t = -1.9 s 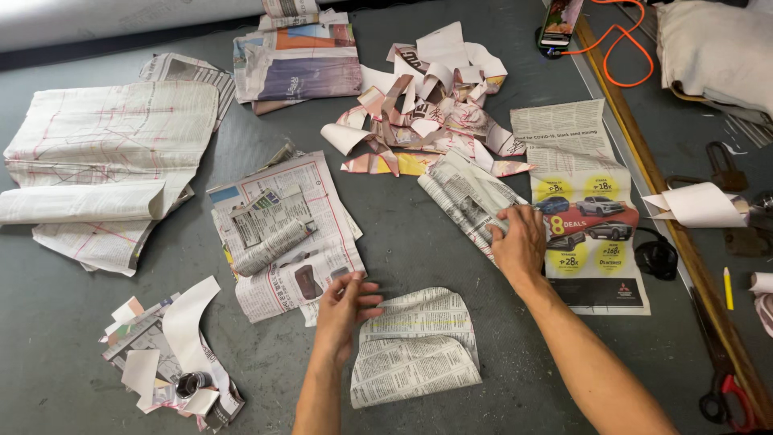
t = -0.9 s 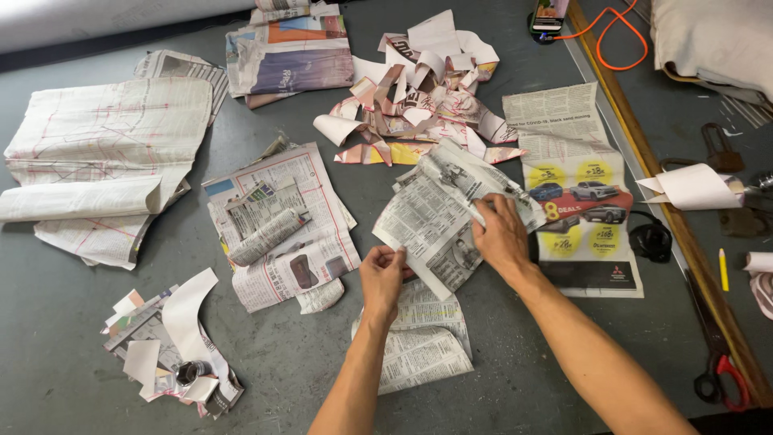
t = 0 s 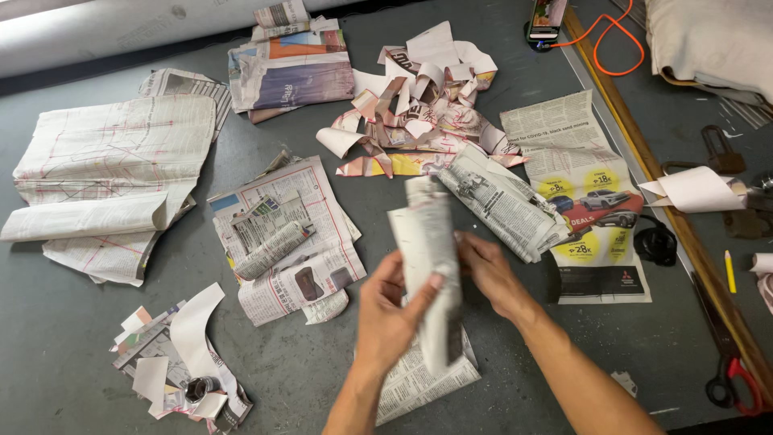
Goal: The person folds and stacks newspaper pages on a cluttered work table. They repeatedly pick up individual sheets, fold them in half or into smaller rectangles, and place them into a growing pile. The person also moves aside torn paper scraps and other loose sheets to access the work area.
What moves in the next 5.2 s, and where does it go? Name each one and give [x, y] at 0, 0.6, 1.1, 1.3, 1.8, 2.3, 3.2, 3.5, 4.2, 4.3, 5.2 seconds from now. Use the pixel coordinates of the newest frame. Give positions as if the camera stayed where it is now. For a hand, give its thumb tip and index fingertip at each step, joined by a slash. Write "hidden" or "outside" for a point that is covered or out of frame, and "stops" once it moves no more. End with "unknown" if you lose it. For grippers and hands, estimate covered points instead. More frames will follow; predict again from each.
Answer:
newspaper sheet with a man's portrait: [429, 275] [400, 321] [240, 295] [184, 309] [161, 260] [236, 227] [314, 205] [314, 205] [314, 205] [314, 205] hidden
curled classified-ads sheet: hidden hidden hidden hidden hidden hidden [492, 196] [470, 222] [423, 235] [353, 204] [270, 240]
bundle of curled newspaper pieces: [505, 203] [505, 203] [505, 203] [505, 203] [505, 203] [505, 203] [509, 194] [513, 202] [505, 197] [506, 199] [488, 207]
left hand: [440, 282]/[430, 257] [443, 340]/[451, 312] [269, 331]/[262, 311] [267, 335]/[262, 320] [265, 304]/[262, 300] [295, 274]/[278, 255] [367, 257]/[352, 237] [446, 242]/[446, 245] [384, 226]/[378, 215] [332, 211]/[325, 199] [304, 287]/[292, 280]
right hand: [459, 246]/[444, 245] [491, 298]/[438, 276] [423, 258]/[410, 255] [405, 240]/[393, 241] [256, 186]/[235, 157] [292, 257]/[285, 228] [519, 208]/[518, 200] [468, 266]/[467, 260] [506, 235]/[508, 210] [506, 236]/[508, 212] [323, 283]/[297, 253]

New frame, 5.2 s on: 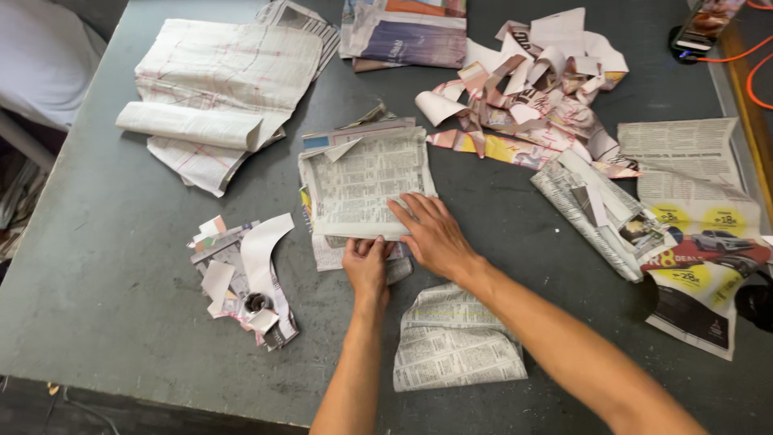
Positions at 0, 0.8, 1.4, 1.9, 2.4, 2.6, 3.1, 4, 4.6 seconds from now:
curled classified-ads sheet: [366, 184] [333, 183] [382, 164] [403, 167] [445, 171] stops
newspaper piece with blue and orange ad: hidden hidden hidden hidden hidden hidden [540, 252] [553, 268] [548, 234]
bundle of curled newspaper pieces: [601, 215] [601, 215] [601, 215] [617, 219] [533, 247] [524, 253] [546, 256] [599, 274] [622, 278]
left hand: [381, 238]/[370, 228] [375, 235]/[363, 223] [373, 233]/[360, 213] [403, 231]/[391, 209] [526, 260]/[518, 235] [517, 273]/[509, 243] [542, 271]/[516, 246] [556, 257]/[540, 253] [523, 201]/[513, 200]
right hand: [407, 239]/[392, 203] [325, 105]/[301, 112] [411, 241]/[404, 227] [586, 245]/[592, 226] [537, 266]/[538, 245] [547, 268]/[562, 239] [589, 253]/[583, 252] [631, 283]/[624, 272] [679, 295]/[679, 287]

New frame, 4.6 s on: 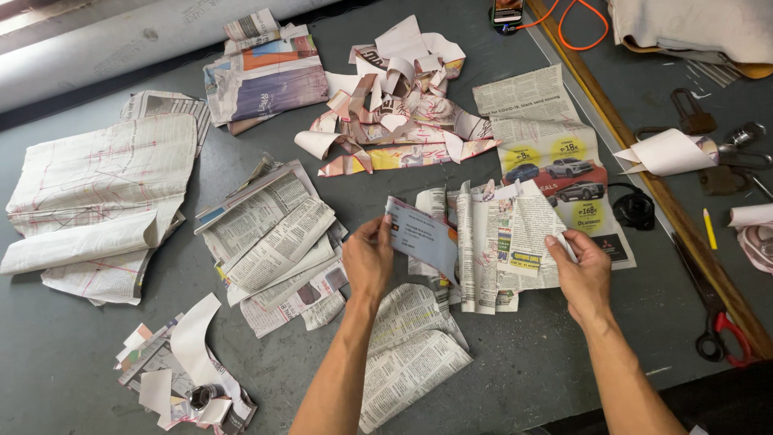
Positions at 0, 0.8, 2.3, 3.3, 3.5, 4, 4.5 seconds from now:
curled classified-ads sheet: [275, 239] [275, 239] [275, 239] [227, 248] [234, 237] [230, 245] [254, 254]
newspaper piece with blue and orange ad: [423, 238] [379, 187] [166, 168] [43, 182] [38, 178] [64, 175] [119, 194]
bundle of curled newspaper pieces: [513, 242] [464, 230] stops
left hand: [389, 219]/[385, 220] [332, 163]/[336, 148] [118, 165]/[100, 156] outside outside [22, 186]/[0, 185] [45, 204]/[23, 198]
right hand: [549, 242]/[548, 234] [441, 244]/[435, 222] [356, 296]/[345, 279] [274, 216]/[265, 171] [278, 210]/[276, 182] [288, 233]/[282, 242] [290, 246]/[289, 214]

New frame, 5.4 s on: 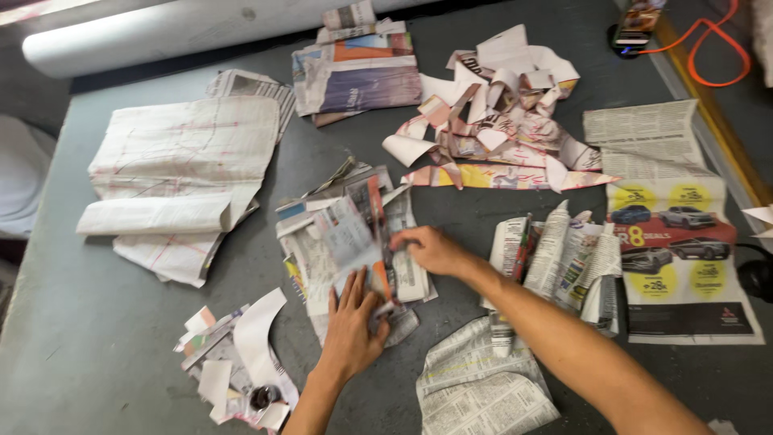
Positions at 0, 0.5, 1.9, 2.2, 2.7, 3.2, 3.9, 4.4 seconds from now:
newspaper piece with blue and orange ad: [353, 248] [372, 245] [443, 282] stops
newsprint rectangle with red marks: hidden hidden [582, 243] [588, 272] [550, 254] [623, 260] [620, 259] [527, 267]
bundle of curled newspaper pieces: [568, 268] [568, 268] [568, 268] [612, 292] [608, 293] [748, 343] stops
half-rolled newsprint piece: [507, 254] [507, 254] [507, 254] [525, 278] [638, 347] stops
left hand: [382, 321]/[378, 302] [369, 251]/[360, 235] [428, 256]/[425, 231] [578, 308]/[574, 258] [528, 255]/[526, 252] [605, 254]/[602, 237] [531, 160]/[520, 157] [537, 229]/[521, 179]
right hand: [410, 249]/[391, 247] [358, 223]/[358, 185] [533, 283]/[533, 253] [609, 311]/[638, 265] [621, 303]/[640, 276] [616, 268]/[663, 208] [685, 183]/[662, 146] [566, 275]/[552, 235]

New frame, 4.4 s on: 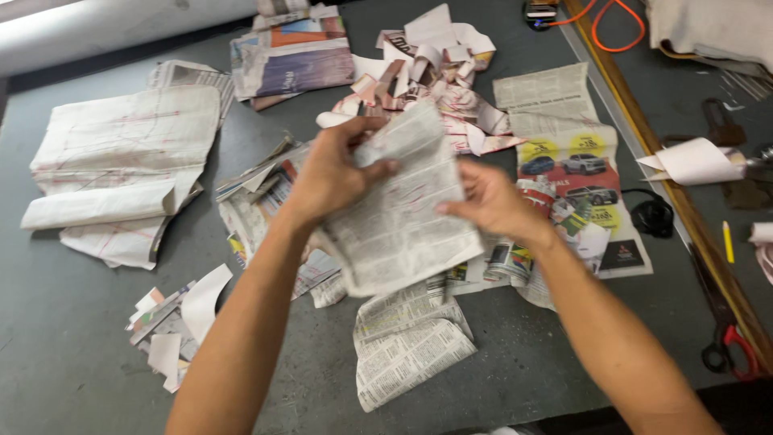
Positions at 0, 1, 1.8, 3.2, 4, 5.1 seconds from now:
newsprint rectangle with red marks: [399, 203] [248, 190] [292, 237] [290, 248] stops
newspaper piece with colorful photos and red headline: [531, 217] [531, 217] [511, 213] [425, 186] [397, 360] [432, 332]
rounded newspaper pattern piece: [411, 344] [411, 344] [411, 344] [411, 344] [409, 362] [411, 359]
left hand: [395, 167]/[385, 126] [297, 242]/[284, 229] [327, 258]/[322, 253] [375, 337]/[355, 323] [348, 339]/[352, 333] [426, 382]/[417, 351]
right hand: [436, 209]/[426, 177] [507, 261]/[496, 246] [491, 259]/[498, 229] [509, 229]/[509, 210] [459, 390]/[441, 378] [446, 393]/[437, 366]

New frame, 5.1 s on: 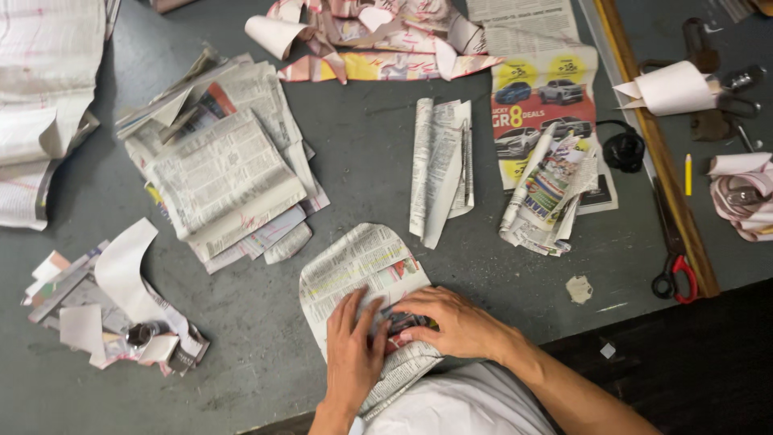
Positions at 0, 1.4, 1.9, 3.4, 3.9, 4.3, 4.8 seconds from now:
newspaper piece with colorful photos and red headline: [401, 308] [386, 313] [379, 335] [445, 223] [439, 237] [456, 348] [421, 341]
rounded newspaper pattern piece: [368, 302] [361, 301] [363, 301] [329, 282] [327, 288] [329, 301] [330, 290]
left hand: [385, 327]/[375, 298] [375, 328]/[359, 300] [344, 317]/[323, 290] [356, 357]/[343, 320] [345, 358]/[333, 317] [350, 343]/[299, 281] [312, 303]/[276, 252]
right hand: [406, 338]/[396, 310] [401, 314]/[386, 295] [411, 349]/[376, 314] [492, 201]/[497, 188] [492, 207]/[490, 194] [474, 256]/[463, 250] [380, 274]/[380, 275]

